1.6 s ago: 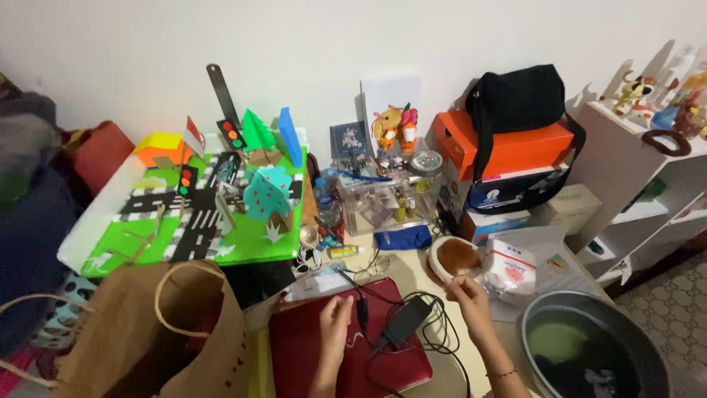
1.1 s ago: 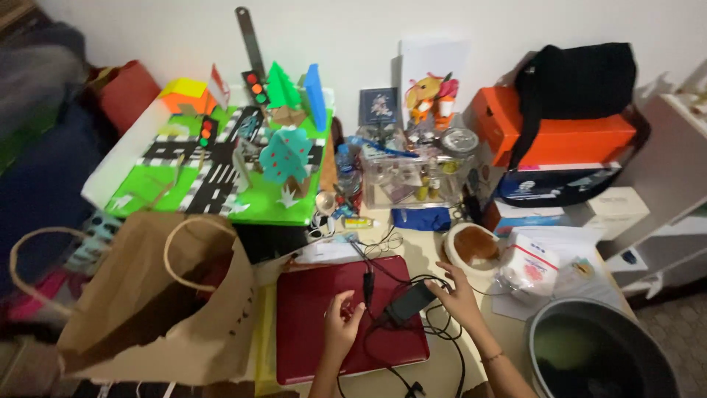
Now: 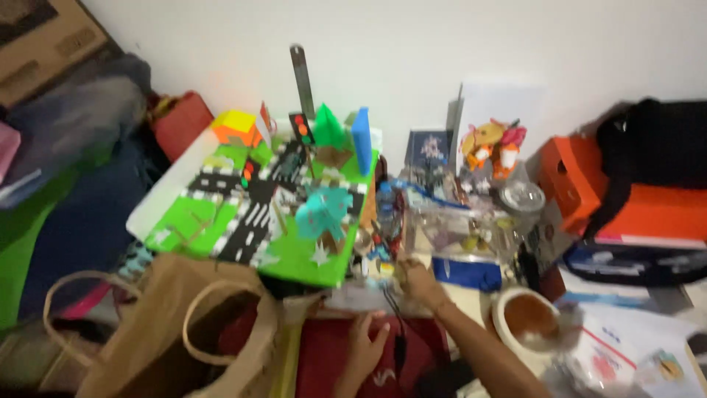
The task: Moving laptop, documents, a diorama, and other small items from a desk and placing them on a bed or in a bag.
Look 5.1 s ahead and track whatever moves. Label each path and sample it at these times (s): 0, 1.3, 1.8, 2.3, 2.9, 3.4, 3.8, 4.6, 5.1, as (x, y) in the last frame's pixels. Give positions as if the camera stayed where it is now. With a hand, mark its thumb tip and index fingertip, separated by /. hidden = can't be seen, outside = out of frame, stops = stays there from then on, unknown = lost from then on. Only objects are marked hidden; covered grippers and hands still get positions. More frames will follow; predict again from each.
blue pouch: (466, 273) (455, 274) (449, 284) (468, 325) (431, 352) (417, 353) (409, 340) (415, 309) (408, 285)
small yellow bottle with white cap: (390, 269) (431, 346) (461, 393) (432, 360) (352, 365) (358, 373) (358, 373) (358, 373) (359, 349)
left hand: (385, 324)/(381, 314) (442, 354)/(435, 339) (467, 388)/(464, 384) (444, 369)/(433, 356) (364, 367)/(348, 353) outside/(408, 366) (414, 366)/(410, 353) (415, 377)/(402, 354) (374, 349)/(361, 341)
right hand: (402, 282)/(398, 260) (451, 286)/(454, 265) (451, 291)/(456, 286) (467, 328)/(462, 320) (432, 354)/(428, 349) (418, 359)/(417, 355) (420, 343)/(416, 333) (427, 306)/(422, 295) (413, 298)/(420, 284)

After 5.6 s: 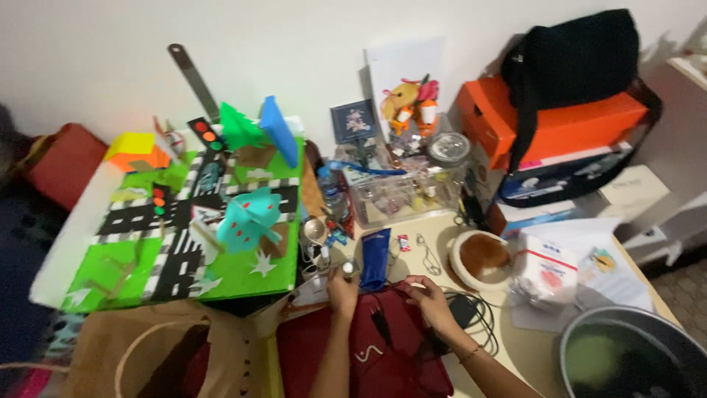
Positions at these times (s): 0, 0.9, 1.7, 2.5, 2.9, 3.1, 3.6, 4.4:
small yellow bottle with white cap: (348, 271) (358, 253) stops
white plastic pack of cotton pads: (546, 269) (546, 269) (591, 250) (603, 246) (604, 236) (593, 236) (579, 218) (579, 218)
brown and white earmuffs: (483, 260) (483, 260) (493, 260) (479, 262) (530, 237) (550, 251) (582, 250) (591, 256)
left hand: (357, 273)/(346, 264) (369, 296)/(353, 279) (500, 295)/(497, 284) (468, 270)/(457, 257) (521, 248)/(514, 227) (540, 253)/(543, 236) (584, 262)/(581, 228) (479, 341)/(456, 303)
right hand: (410, 288)/(406, 282) (517, 281)/(498, 291) (613, 239)/(614, 244) (620, 240)/(647, 210) (618, 239)/(641, 211) (613, 239)/(628, 218) (638, 231)/(639, 225) (506, 284)/(528, 262)

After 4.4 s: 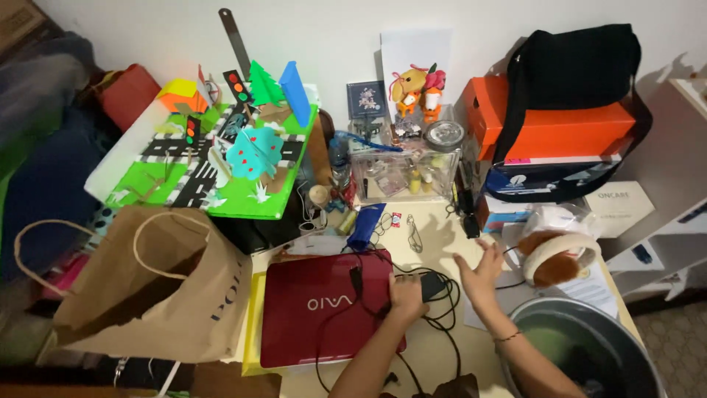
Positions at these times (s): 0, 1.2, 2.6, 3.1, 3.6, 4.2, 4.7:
red VAIO laptop: (329, 307) (329, 307) (329, 307) (329, 315) (327, 311) (362, 363) outside
black laptop charger with cable: (425, 287) (319, 288) (317, 299) (321, 299) (323, 294) (354, 339) outside
left hand: (428, 309)/(414, 274) (313, 308)/(304, 270) (275, 323)/(247, 316) (281, 316)/(273, 317) (278, 308)/(274, 306) (302, 342)/(301, 333) outside/(381, 396)
right hand: (455, 256)/(479, 239) (340, 348)/(353, 361) (385, 281)/(396, 275) (382, 280)/(380, 282) (388, 284)/(396, 289) (438, 356)/(449, 343) outside

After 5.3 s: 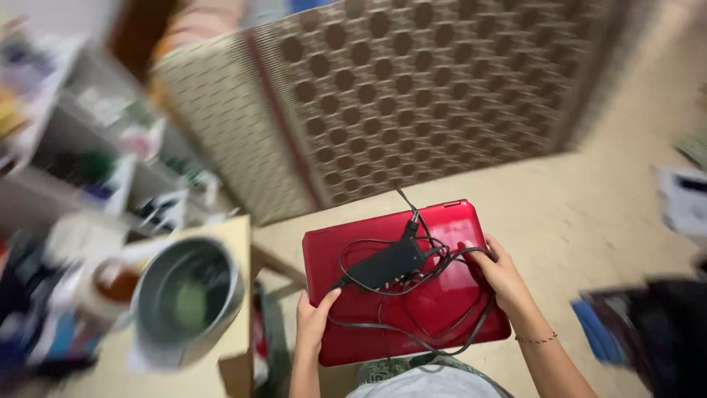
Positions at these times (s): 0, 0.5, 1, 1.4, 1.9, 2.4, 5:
red VAIO laptop: (403, 282) (435, 226) (460, 223) (470, 162) (484, 69) (430, 9) outside
black laptop charger with cable: (386, 265) (432, 205) (461, 202) (462, 145) (471, 59) (424, 13) (365, 3)
left hand: (335, 290)/(327, 282) (380, 220)/(376, 216) (406, 215)/(402, 213) (405, 183)/(396, 183) (411, 121)/(402, 120) (377, 81)/(369, 78) outside
right hand: (471, 250)/(469, 236) (520, 245)/(523, 235) (545, 260)/(544, 256) (537, 179)/(533, 177) (530, 91)/(526, 91) (490, 49)/(486, 48) (423, 51)/(415, 64)

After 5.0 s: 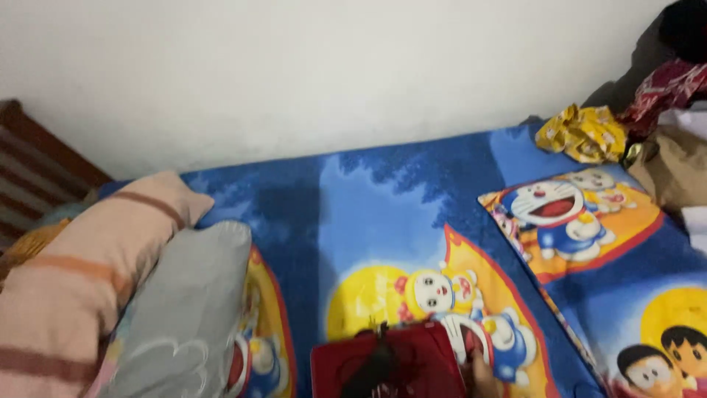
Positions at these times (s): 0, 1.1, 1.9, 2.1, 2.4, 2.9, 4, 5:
red VAIO laptop: (387, 370) (431, 372) stops
black laptop charger with cable: (373, 370) (410, 341) stops
left hand: (231, 176)/(226, 171) (217, 216)/(220, 204) outside outside unknown
right hand: (469, 353)/(450, 359) (451, 283)/(446, 292) outside outside outside unknown

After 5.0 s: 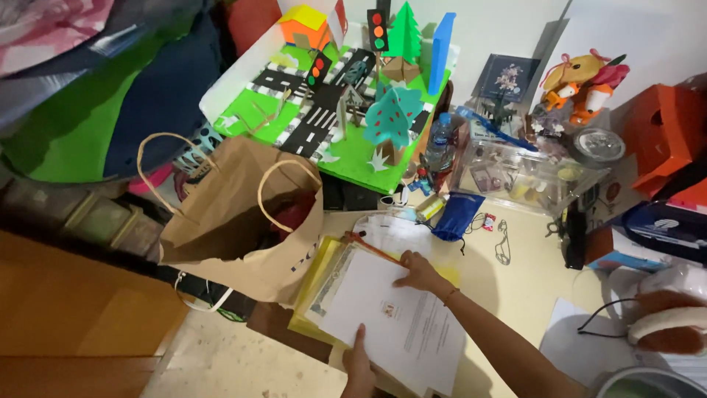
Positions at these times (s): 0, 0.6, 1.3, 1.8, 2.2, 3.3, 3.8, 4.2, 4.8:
stack of documents and yellow folders: (384, 315) (382, 329) (396, 355) (423, 357) outside hidden hidden hidden hidden
left hand: (361, 328)/(361, 333) (358, 340)/(350, 336) (349, 356)/(345, 346) (373, 355)/(367, 338) (499, 374)/(483, 335) outside outside unknown
right hand: (395, 284)/(401, 263) (394, 285)/(413, 285) (424, 316)/(413, 301) (464, 337)/(458, 313) outside unknown

